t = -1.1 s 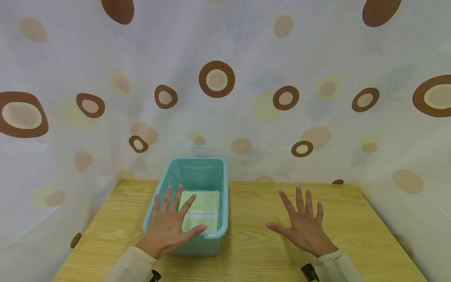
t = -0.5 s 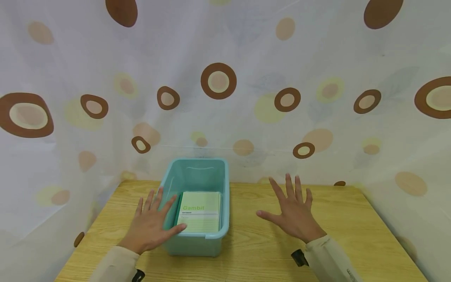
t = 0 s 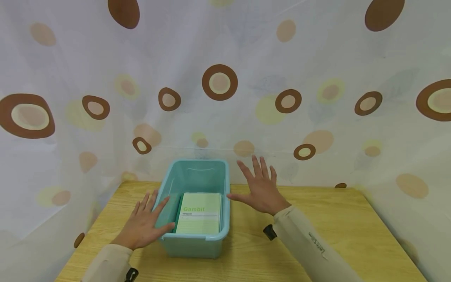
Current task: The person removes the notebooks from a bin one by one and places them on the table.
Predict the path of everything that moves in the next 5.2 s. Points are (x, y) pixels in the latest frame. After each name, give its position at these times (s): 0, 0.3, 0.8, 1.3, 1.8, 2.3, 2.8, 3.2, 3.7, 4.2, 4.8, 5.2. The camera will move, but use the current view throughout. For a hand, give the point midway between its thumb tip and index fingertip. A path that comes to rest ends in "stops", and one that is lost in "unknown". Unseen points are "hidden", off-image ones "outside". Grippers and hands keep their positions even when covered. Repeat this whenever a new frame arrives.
light green notebook: (199, 214) (199, 214) (199, 214) (199, 214) (199, 214) (194, 214) (195, 214) (194, 213) (195, 212) (195, 212) (196, 209) (197, 201)
left hand: (179, 206) (178, 206) (172, 206) (170, 207) stops
right hand: (238, 176) (216, 169) (193, 173) (189, 185) (193, 199) (195, 205) (194, 203) (190, 195) (186, 191) (185, 189) (184, 184) (184, 169)

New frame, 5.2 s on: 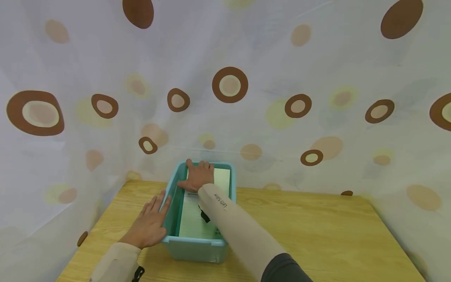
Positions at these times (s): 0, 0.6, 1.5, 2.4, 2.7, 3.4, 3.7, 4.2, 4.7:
light green notebook: (204, 204) (210, 178) (269, 189) (265, 216) (263, 218) stops
right hand: (190, 170) (199, 139) (258, 148) (250, 186) (248, 190) (245, 190) (244, 191) (244, 190) (244, 170)

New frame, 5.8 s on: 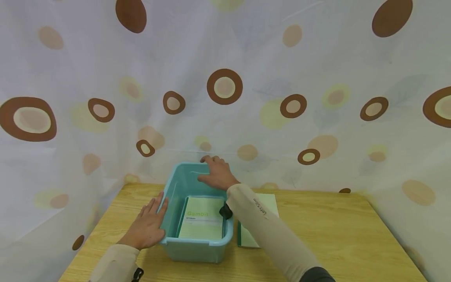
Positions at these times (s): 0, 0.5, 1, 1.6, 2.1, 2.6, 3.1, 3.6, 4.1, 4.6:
light green notebook: (202, 218) (202, 218) (202, 218) (199, 218) (199, 218) (200, 217) (199, 216) (200, 216) (199, 212) (202, 199)
right hand: (206, 168) (200, 175) (193, 187) (193, 201) (194, 200) (192, 196) (188, 194) (189, 192) (188, 184) (190, 165)

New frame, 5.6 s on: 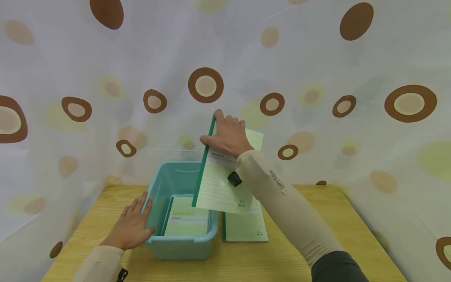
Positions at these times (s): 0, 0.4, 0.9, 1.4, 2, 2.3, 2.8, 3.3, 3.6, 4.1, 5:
light green notebook: (228, 167) (266, 179) (289, 201) (291, 213) (290, 215) (289, 215) (286, 216) stops
right hand: (216, 130) (251, 145) (268, 170) (270, 183) (268, 188) (267, 190) (266, 188) (260, 177) (245, 169) (207, 163) (179, 182)

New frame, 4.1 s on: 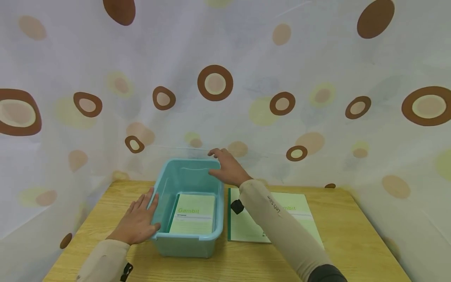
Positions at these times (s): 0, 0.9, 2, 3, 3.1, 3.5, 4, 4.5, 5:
light green notebook: (192, 215) (192, 215) (189, 215) (190, 214) (190, 214) (191, 213) (191, 210) (192, 205) (193, 195)
right hand: (214, 162) (185, 180) (185, 200) (181, 191) (181, 191) (180, 190) (180, 184) (180, 175) (183, 160)

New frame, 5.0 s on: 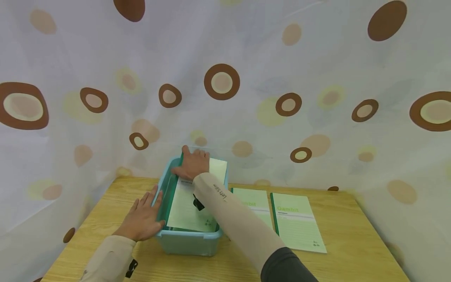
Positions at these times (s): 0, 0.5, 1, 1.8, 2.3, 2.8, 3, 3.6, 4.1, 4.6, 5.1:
light green notebook: (197, 194) (207, 172) (235, 167) (266, 216) (262, 248) (259, 256) stops
right hand: (187, 158) (199, 135) (227, 127) (251, 175) (244, 208) (238, 221) (237, 223) (237, 224) (239, 205) (214, 169) (181, 175)

